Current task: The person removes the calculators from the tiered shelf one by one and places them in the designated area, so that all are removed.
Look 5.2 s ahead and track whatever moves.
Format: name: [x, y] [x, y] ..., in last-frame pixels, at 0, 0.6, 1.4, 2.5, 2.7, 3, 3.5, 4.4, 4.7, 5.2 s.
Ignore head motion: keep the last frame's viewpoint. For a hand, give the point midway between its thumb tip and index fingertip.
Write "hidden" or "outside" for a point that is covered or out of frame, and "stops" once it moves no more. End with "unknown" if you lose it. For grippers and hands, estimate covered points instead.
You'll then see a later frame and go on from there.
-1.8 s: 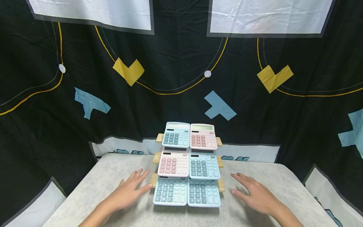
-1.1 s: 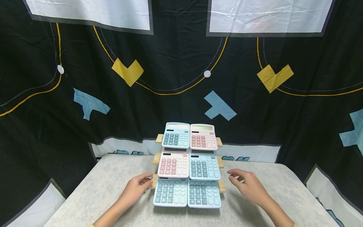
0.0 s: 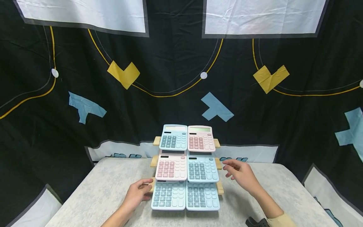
right hand: [219, 163] [218, 156] [215, 147] [210, 144] stops

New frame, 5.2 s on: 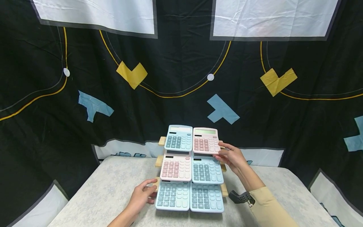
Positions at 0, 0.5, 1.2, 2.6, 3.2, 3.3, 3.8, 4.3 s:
pink calculator: [206, 141] [208, 142] [213, 142] [228, 143] [237, 145] [238, 145] [244, 149] [249, 155]
right hand: [214, 146] [216, 147] [222, 147] [238, 148] [247, 151] [248, 151] [254, 155] [259, 160]

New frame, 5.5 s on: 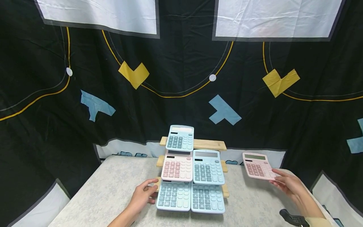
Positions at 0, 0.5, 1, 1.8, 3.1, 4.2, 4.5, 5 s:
pink calculator: [259, 166] [260, 170] [261, 172] [262, 174] stops
right hand: [265, 173] [270, 178] [273, 181] [277, 183] [280, 184] [261, 168] [251, 165] [239, 159]

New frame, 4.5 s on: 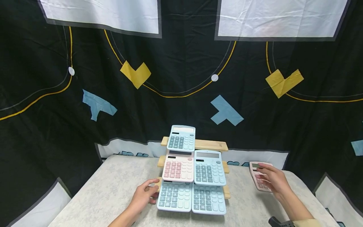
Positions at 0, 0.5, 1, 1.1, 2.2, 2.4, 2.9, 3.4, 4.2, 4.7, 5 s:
right hand: [253, 166] [240, 160] [227, 155] [225, 154] [200, 147] [197, 146] [193, 145] [190, 145] stops

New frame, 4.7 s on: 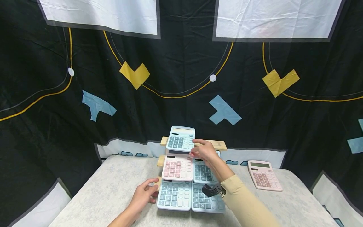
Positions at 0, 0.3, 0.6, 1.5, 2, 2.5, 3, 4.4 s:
light blue calculator: [181, 139] [181, 139] [182, 139] [187, 138] [193, 137] [200, 136] [208, 137] [231, 142]
right hand: [188, 145] [188, 146] [189, 145] [195, 144] [201, 143] [208, 142] [216, 142] [238, 148]

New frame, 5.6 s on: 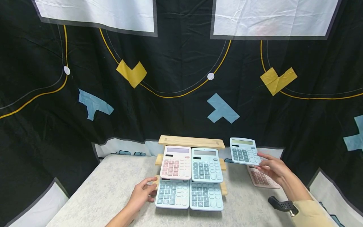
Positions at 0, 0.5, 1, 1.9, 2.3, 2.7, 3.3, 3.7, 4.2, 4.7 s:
light blue calculator: [245, 151] [243, 158] [240, 164] [236, 167] stops
right hand: [253, 159] [252, 166] [248, 171] [245, 174] [244, 175] [244, 175] [245, 176] [246, 176] [257, 176] [271, 180]

